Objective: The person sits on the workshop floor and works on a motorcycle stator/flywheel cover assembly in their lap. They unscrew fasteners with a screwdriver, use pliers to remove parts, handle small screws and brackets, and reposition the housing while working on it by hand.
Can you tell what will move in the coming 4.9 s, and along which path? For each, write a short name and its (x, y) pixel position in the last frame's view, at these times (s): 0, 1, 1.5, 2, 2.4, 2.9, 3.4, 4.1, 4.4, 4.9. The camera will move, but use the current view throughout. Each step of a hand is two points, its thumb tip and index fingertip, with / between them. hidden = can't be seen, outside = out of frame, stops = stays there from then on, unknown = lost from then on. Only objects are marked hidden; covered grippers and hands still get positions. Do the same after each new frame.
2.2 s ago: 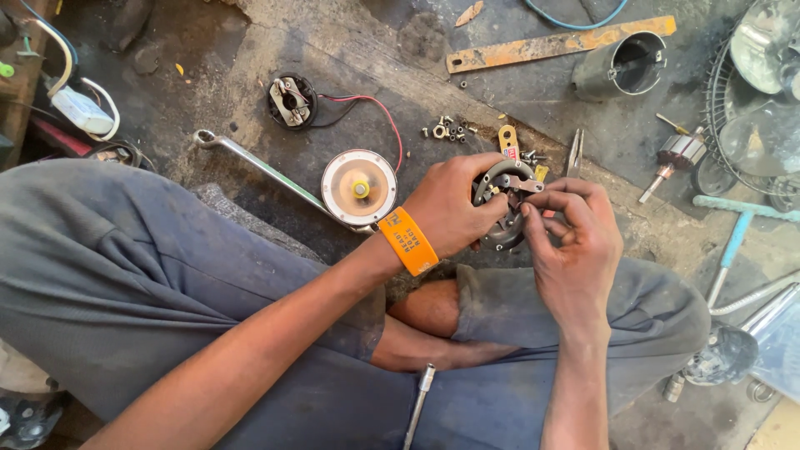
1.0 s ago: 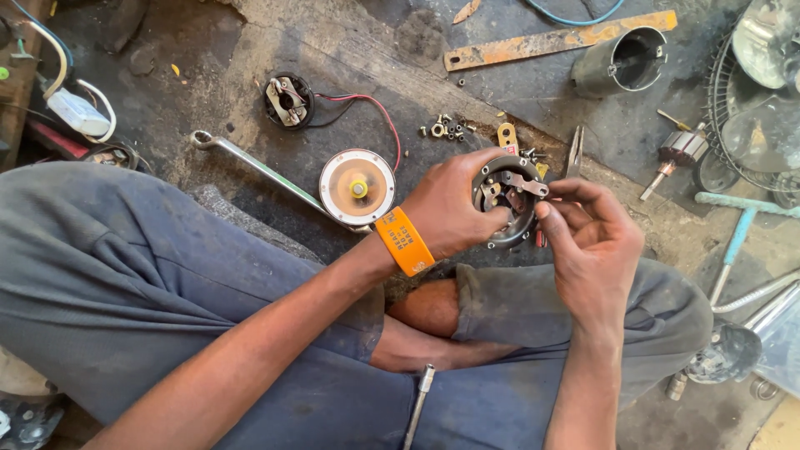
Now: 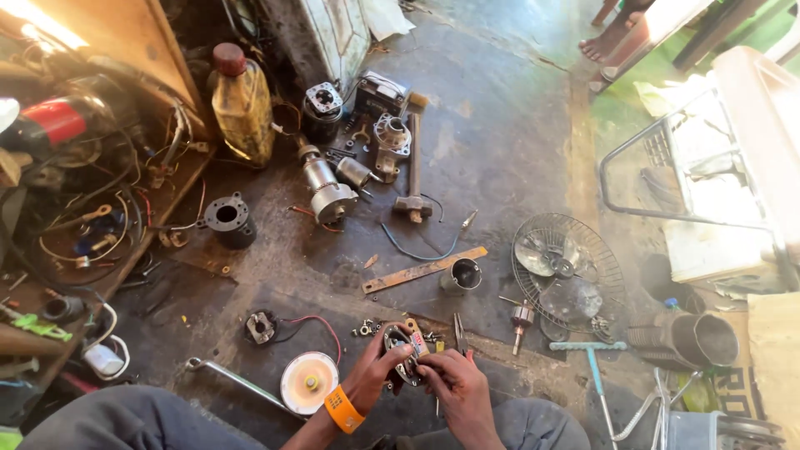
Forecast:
round black metal housing: (402, 354) (412, 361) (409, 359) (408, 359) (405, 359) (397, 350) (400, 345) (414, 361) (419, 365) (421, 365)
left hand: (404, 345)/(409, 336) (409, 352)/(420, 342) (408, 346)/(419, 341) (406, 345)/(419, 340) (403, 348)/(415, 343) (397, 348)/(410, 315) (416, 355)/(429, 315) (413, 364)/(414, 328) (417, 367)/(427, 335) (414, 368)/(425, 338)
right hand: (425, 371)/(424, 366) (431, 370)/(432, 365) (428, 373)/(428, 366) (425, 373)/(424, 366) (429, 380)/(426, 373) (408, 369)/(409, 355) (416, 347)/(430, 320) (434, 371)/(431, 348) (436, 373)/(435, 347) (429, 380)/(430, 351)

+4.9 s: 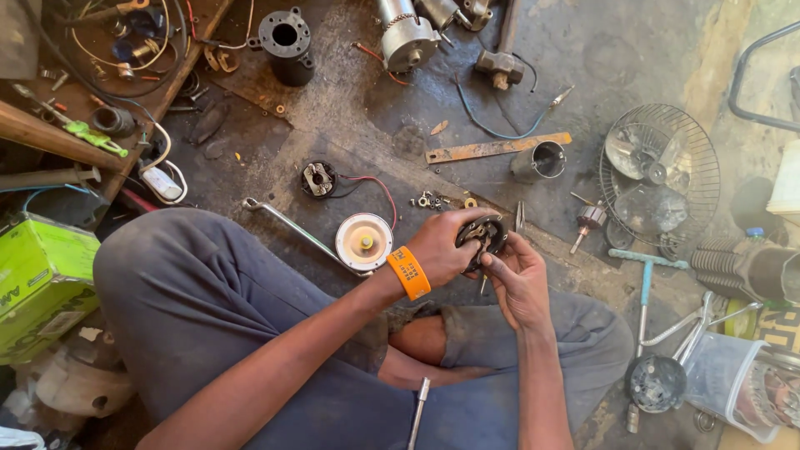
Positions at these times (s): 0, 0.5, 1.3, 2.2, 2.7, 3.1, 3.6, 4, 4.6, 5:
round black metal housing: (481, 243) (481, 243) (480, 242) (481, 241) (479, 244) (478, 242) (475, 241) (464, 233) stops
left hand: (477, 244)/(493, 217) (475, 243)/(496, 216) (479, 235)/(494, 220) (473, 262)/(490, 213) (477, 234)/(486, 218) (476, 234)/(482, 215) (470, 235)/(473, 212) (465, 238)/(474, 213) stops
right hand: (486, 258)/(491, 231) (481, 260)/(489, 228) (481, 260)/(485, 229) (477, 261)/(485, 228) (474, 266)/(484, 228) (474, 264)/(487, 226) (476, 263)/(486, 230) (465, 252)/(482, 218) (471, 250)/(487, 215) (472, 249)/(490, 219)

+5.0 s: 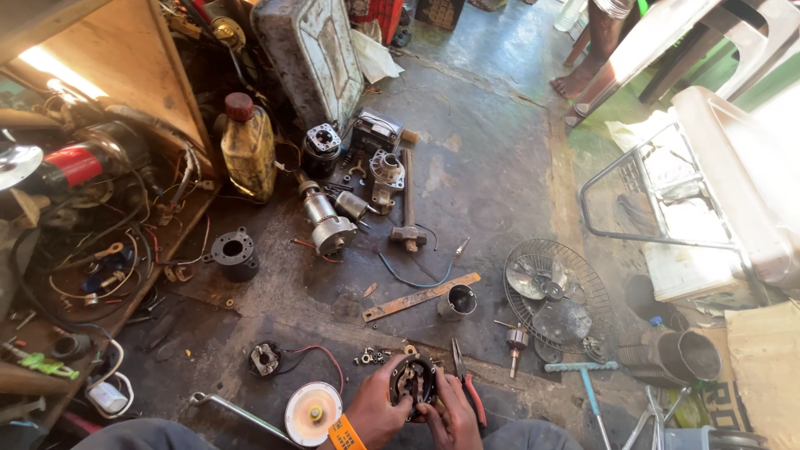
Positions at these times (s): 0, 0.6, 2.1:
round black metal housing: (414, 387) (416, 389) (437, 406)
left hand: (410, 394)/(412, 361) (415, 397)/(416, 359) (426, 413)/(432, 359)
right hand: (424, 402)/(433, 367) (428, 407)/(438, 368) (455, 435)/(461, 378)

